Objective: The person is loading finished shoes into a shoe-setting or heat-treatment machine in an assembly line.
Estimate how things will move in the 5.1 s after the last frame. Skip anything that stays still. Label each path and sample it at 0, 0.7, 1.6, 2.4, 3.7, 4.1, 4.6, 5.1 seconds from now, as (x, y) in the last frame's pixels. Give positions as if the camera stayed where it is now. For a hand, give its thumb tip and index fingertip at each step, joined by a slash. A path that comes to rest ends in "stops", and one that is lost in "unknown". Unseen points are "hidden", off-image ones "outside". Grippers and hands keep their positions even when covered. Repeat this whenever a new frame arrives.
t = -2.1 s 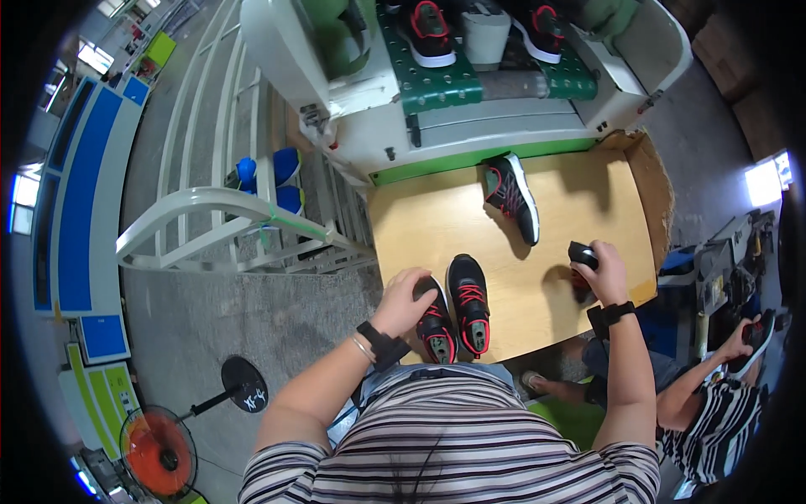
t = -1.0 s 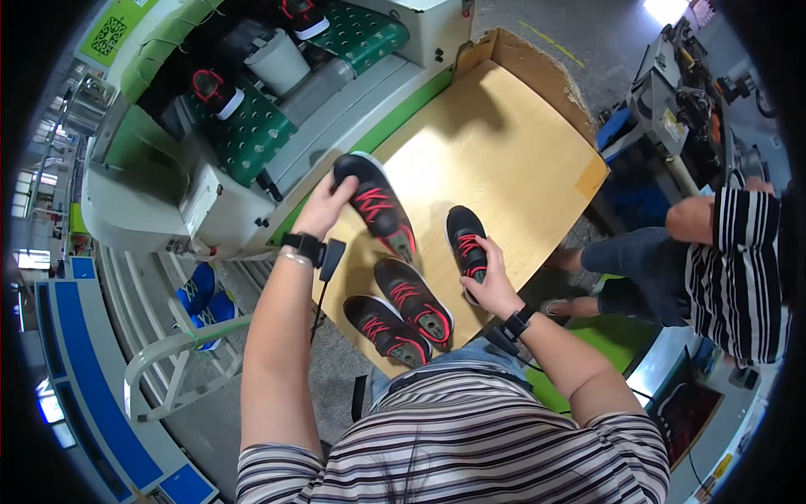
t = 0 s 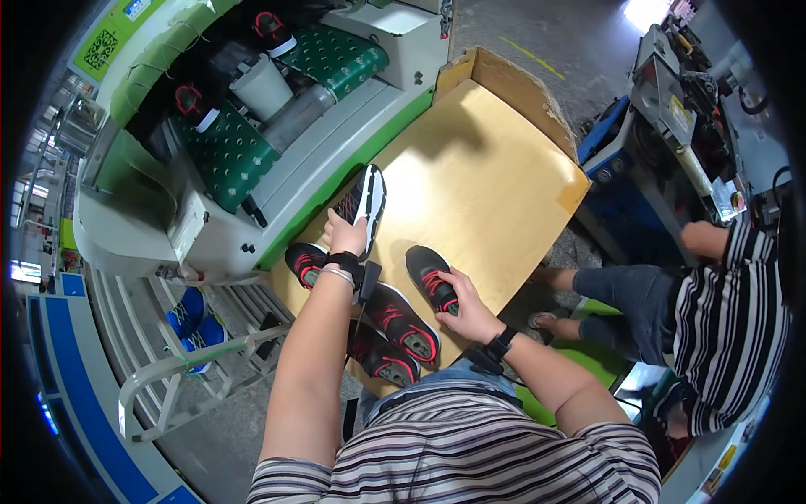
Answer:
black sneaker with red laces: (403, 325) (403, 325) (403, 325) (403, 325) (503, 261) (475, 223) (313, 43) (293, 50)
black sneaker with red laces: (432, 280) (450, 276) (300, 36) stops
black sneaker with red laces: (361, 202) (382, 211) (200, 109) stops
black sneaker with red laces: hidden hidden hidden (601, 197) (457, 192) (396, 194) (209, 133) (198, 135)
left hand: (363, 217)/(327, 209) (381, 226)/(376, 214) (324, 336)/(304, 308) (340, 338)/(313, 307) (444, 215)/(418, 180) (391, 214)/(386, 195) (247, 141)/(215, 141) (344, 338)/(330, 316)
right hand: (439, 316)/(442, 274) (466, 289)/(477, 254) (456, 317)/(444, 279) (461, 350)/(451, 300) (498, 299)/(525, 265) (488, 248)/(510, 225) (319, 64)/(337, 20) (471, 357)/(464, 312)

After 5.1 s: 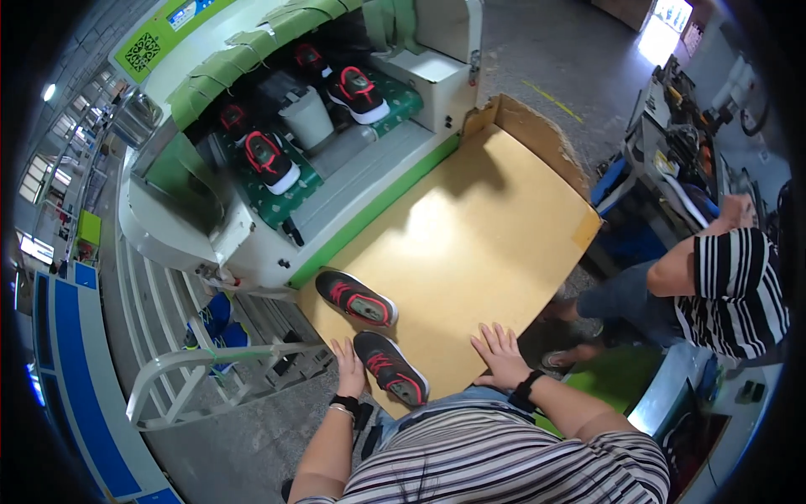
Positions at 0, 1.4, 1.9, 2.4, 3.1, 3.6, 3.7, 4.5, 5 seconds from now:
black sneaker with red laces: hidden (476, 238) (489, 298) (432, 353) (435, 335) stops
left hand: (357, 359)/(345, 337) (356, 362)/(347, 333) (367, 342)/(345, 322) (366, 322)/(355, 305) (425, 341)/(419, 307) (414, 327)/(410, 288) (389, 322)/(383, 283) (389, 357)/(370, 297) (374, 382)/(357, 318)
right hand: (478, 381)/(473, 339) (504, 268)/(509, 255) (449, 315)/(480, 287) (433, 373)/(446, 354) (438, 473)/(439, 472) (435, 473)/(435, 475) (436, 475)/(437, 476) (475, 458)/(478, 454) (472, 243)/(470, 224)

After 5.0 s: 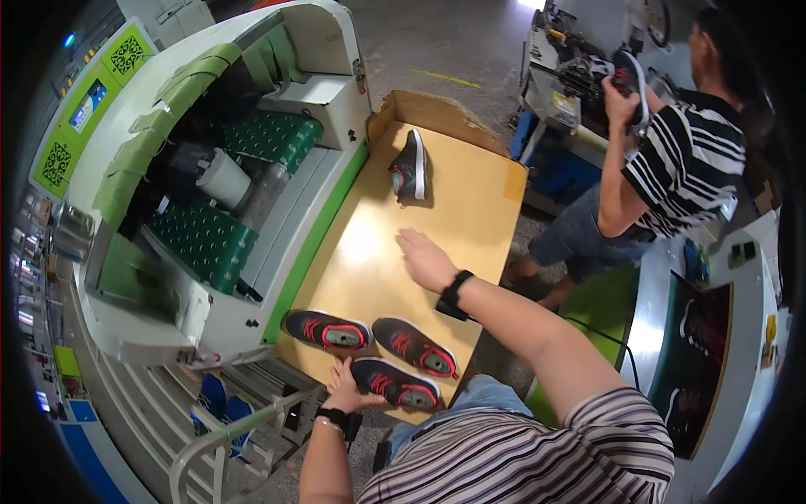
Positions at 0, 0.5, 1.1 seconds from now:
black sneaker with red laces: (409, 166) (433, 147) (442, 271)
left hand: (385, 404)/(346, 358) (370, 386)/(349, 375) (448, 285)/(420, 270)
right hand: (409, 255)/(401, 240) (427, 185)/(443, 150) (478, 343)/(474, 322)

